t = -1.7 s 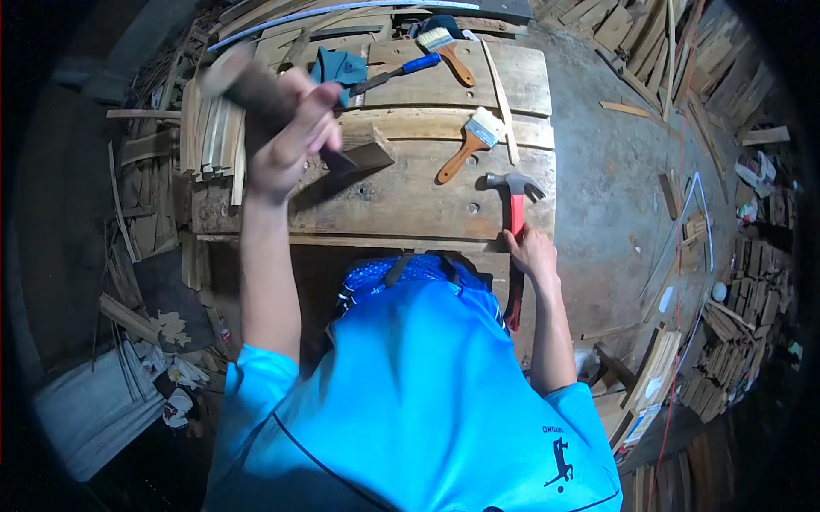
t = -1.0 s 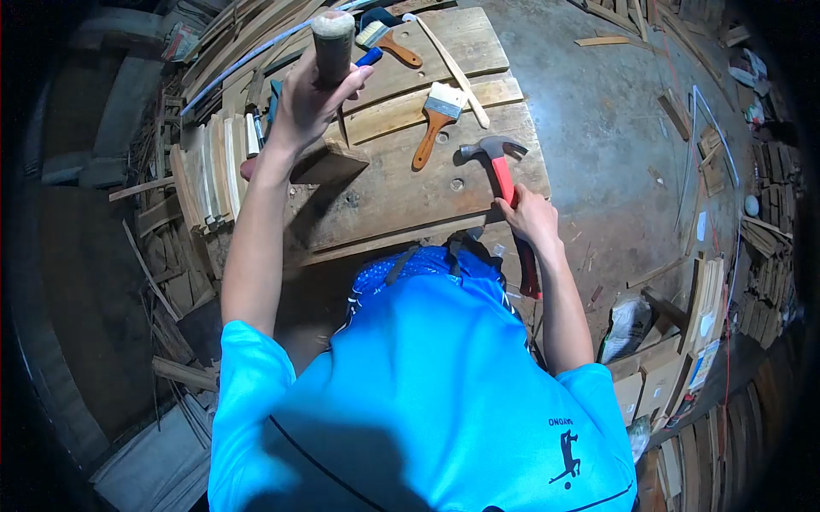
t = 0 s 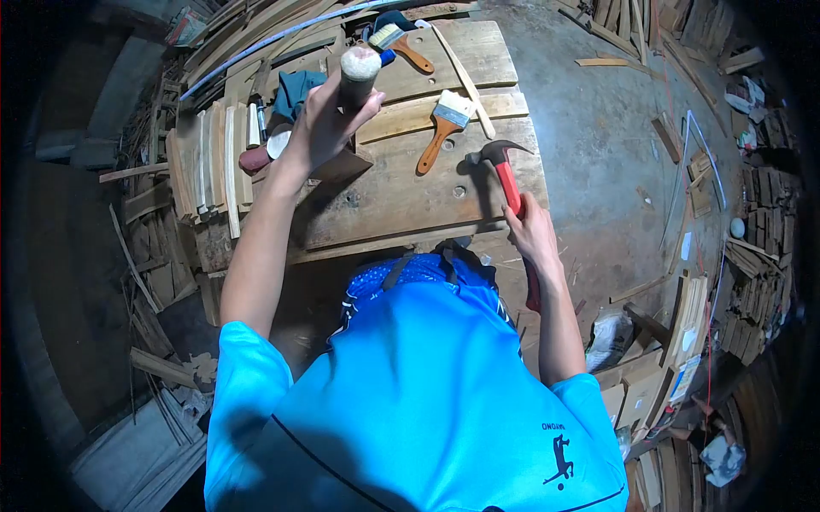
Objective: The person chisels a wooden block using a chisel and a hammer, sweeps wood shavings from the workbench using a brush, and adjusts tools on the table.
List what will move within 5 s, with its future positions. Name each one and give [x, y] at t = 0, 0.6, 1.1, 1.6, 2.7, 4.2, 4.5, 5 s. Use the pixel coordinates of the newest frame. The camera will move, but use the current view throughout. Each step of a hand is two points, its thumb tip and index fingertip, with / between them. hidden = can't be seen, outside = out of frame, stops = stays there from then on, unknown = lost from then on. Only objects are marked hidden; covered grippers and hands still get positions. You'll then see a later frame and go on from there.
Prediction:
wide chisel with wooden handle: [354, 92] [330, 95] [323, 108] [355, 108] [350, 113] [386, 152] [390, 149] [393, 148]
red and black claw hammer: [516, 207] [519, 176] [503, 182] [501, 172] [481, 176] [460, 218] [468, 243] [489, 268]
left hand: [381, 100]/[371, 81] [362, 100]/[351, 87] [351, 108]/[343, 107] [378, 119]/[367, 109] [370, 126]/[363, 98] [389, 171]/[397, 153] [394, 167]/[406, 147] [389, 169]/[414, 148]
right hand: [504, 208]/[517, 207] [510, 196]/[524, 179] [499, 211]/[513, 191] [502, 209]/[518, 188] [479, 206]/[495, 193] [435, 248]/[455, 234] [443, 273]/[462, 257] [451, 272]/[463, 261]

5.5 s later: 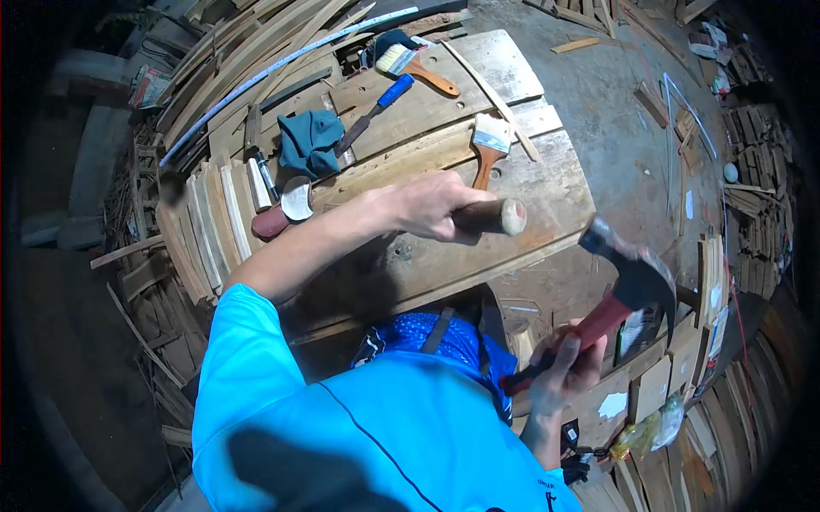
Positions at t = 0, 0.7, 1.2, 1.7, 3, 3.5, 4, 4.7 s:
wide chisel with wooden handle: [477, 216] [473, 216] [180, 207] [300, 381] [295, 322] [324, 333] [340, 354] [303, 344]
red and black claw hammer: [600, 320] [562, 311] [583, 252] [483, 179] [486, 192] stops
brown wooden block: [371, 207] [371, 207] [371, 207] [371, 207] [416, 115] [446, 95] [440, 99] [440, 99]
paintbrush with brown wooden handle: [414, 68] [414, 68] [414, 68] [414, 68] [414, 68] [414, 68] [403, 41] [377, 251]
left hand: [471, 242]/[489, 224] [464, 232]/[482, 218] [178, 192]/[180, 181] [315, 373]/[315, 383] [304, 328]/[291, 315] [333, 336]/[315, 334] [349, 353]/[335, 357] [307, 348]/[296, 342]
right hand: [572, 332]/[572, 319] [542, 324]/[544, 320] [576, 267]/[580, 262] [481, 190]/[479, 173] [428, 115]/[428, 99] [442, 70]/[447, 64] [414, 54]/[429, 49] [382, 245]/[383, 242]

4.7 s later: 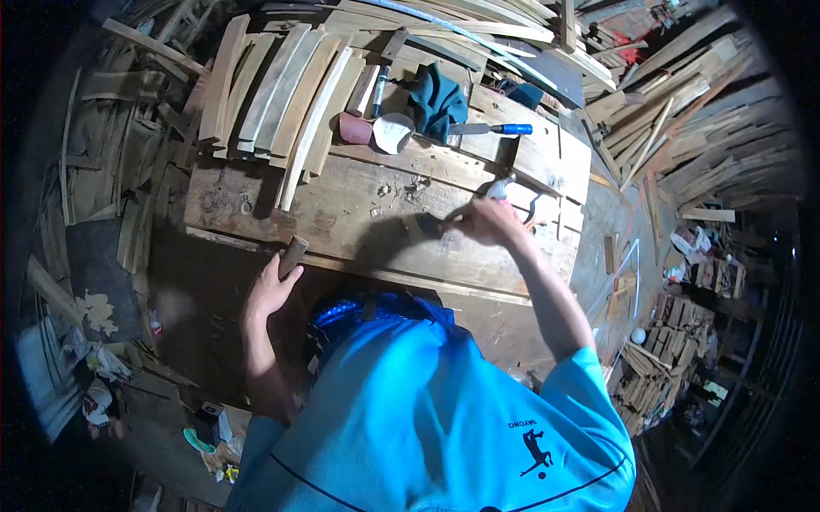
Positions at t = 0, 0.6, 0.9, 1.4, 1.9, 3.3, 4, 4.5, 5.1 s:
wide chisel with wooden handle: [290, 260] [281, 251] [283, 255] [330, 299] [354, 341] hidden [118, 373] [205, 332] [224, 340]
paintbrush with brown wooden handle: [442, 225] [412, 170] [441, 147] [488, 157] [468, 170] [460, 191] [473, 206] [475, 214] [478, 216]
round white dish: [393, 132] [393, 132] [396, 105] stops
left hand: [300, 268]/[276, 254] [289, 260]/[269, 243] [294, 263]/[270, 248] [347, 307]/[310, 299] [375, 345]/[339, 345] [322, 360]/[315, 368] [107, 454]/[136, 431] outside/[179, 493] outside
right hand: [453, 224]/[448, 222] [425, 177]/[424, 172] [454, 157]/[453, 148] [505, 166]/[500, 159] [483, 176]/[477, 169] [453, 191]/[458, 196] [479, 207]/[479, 208] [486, 216]/[485, 216] [490, 219]/[486, 218]

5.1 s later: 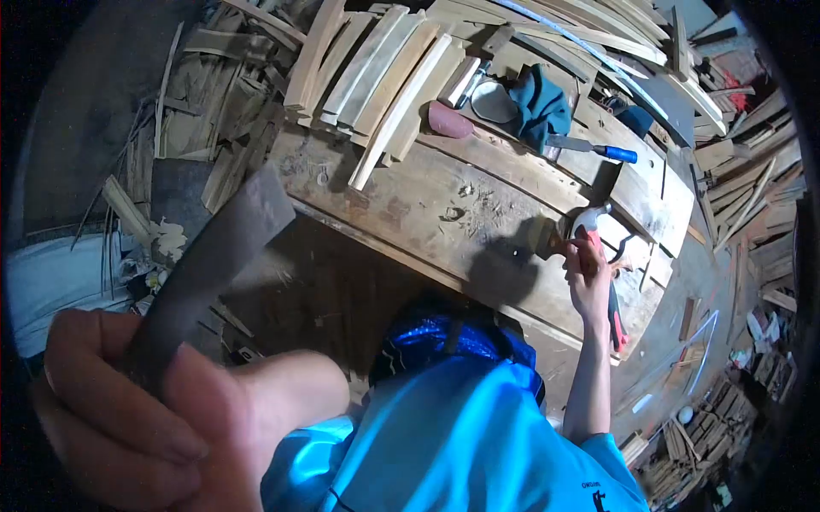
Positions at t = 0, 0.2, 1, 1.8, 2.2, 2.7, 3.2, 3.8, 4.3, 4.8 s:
wide chisel with wooden handle: [186, 297] [188, 316] [217, 226] [277, 244] [273, 230] [292, 256] [326, 307] [385, 361] [360, 331] [338, 305]
paintbrush with brown wooden handle: [559, 242] [555, 241] [573, 214] [523, 220] [468, 210] [480, 250] [471, 188] [565, 174] [348, 208] [512, 245]
right hand: [571, 249]/[567, 246] [571, 252]/[567, 246] [575, 229]/[577, 216] [531, 223]/[534, 231] [472, 208]/[481, 219] [495, 266]/[489, 256] [483, 193]/[474, 186] [554, 186]/[557, 177] [338, 225]/[350, 225] [522, 246]/[518, 250]

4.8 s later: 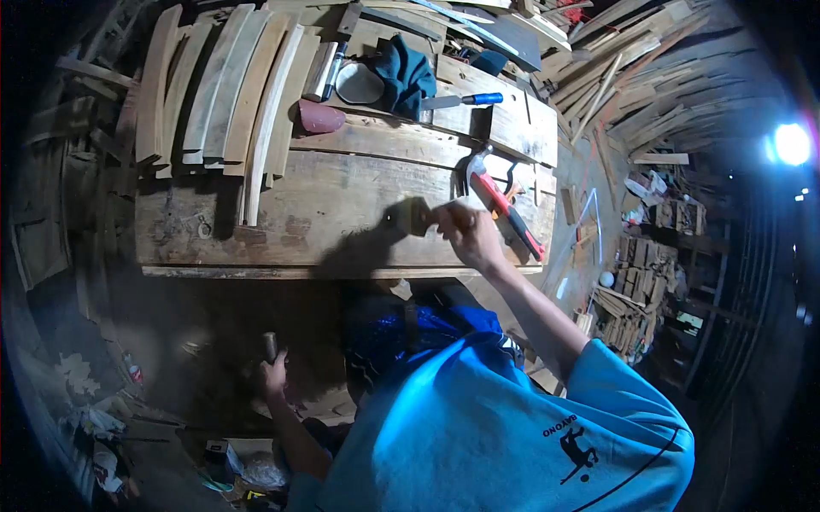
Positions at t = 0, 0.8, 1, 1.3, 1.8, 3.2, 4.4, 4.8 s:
wide chisel with wooden handle: [272, 349] [281, 353] [275, 356] [284, 374] [286, 373] hidden [630, 300] [595, 301]
paintbrush with brown wooden handle: [429, 216] [383, 216] [244, 252] [249, 243] [189, 215] [432, 126] [594, 208] [595, 221]
left hand: [283, 347]/[284, 362] [291, 353]/[291, 368] [289, 352]/[288, 366] [293, 374]/[291, 376] [299, 373]/[298, 378] [286, 350]/[283, 361] [698, 406]/[694, 382] [653, 472]/[654, 435]
right hand: [441, 214]/[436, 218] [400, 210]/[390, 212] [265, 253]/[259, 241] [268, 254]/[263, 243] [192, 213]/[197, 209] [423, 145]/[428, 144] [600, 212]/[595, 208] [601, 226]/[596, 221]

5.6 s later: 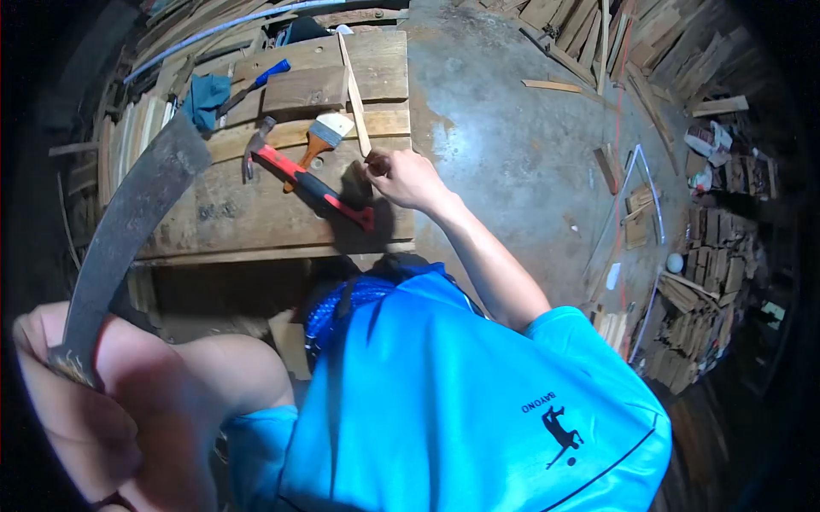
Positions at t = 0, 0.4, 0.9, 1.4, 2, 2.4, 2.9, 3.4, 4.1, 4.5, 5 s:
wide chisel with wooden handle: [105, 262] [112, 294] [73, 237] [53, 231] [120, 252] [233, 210] [204, 181] [201, 188] stops
brown wooden block: [305, 90] [305, 90] [305, 90] [305, 90] [305, 90] [305, 90] [305, 90] [305, 90] [314, 88] [301, 83] [244, 131]
left hand: outside/[108, 473] [136, 510]/[110, 461] [60, 401]/[52, 361] unknown
right hand: [366, 171]/[375, 168] [392, 165]/[406, 181] [117, 300]/[41, 187] [122, 230]/[59, 191] [457, 24]/outside [401, 140]/[405, 128] [392, 149]/[396, 129] [386, 154]/[394, 131] [500, 108]/[501, 94] [505, 110]/[504, 99] [419, 114]/[416, 105]

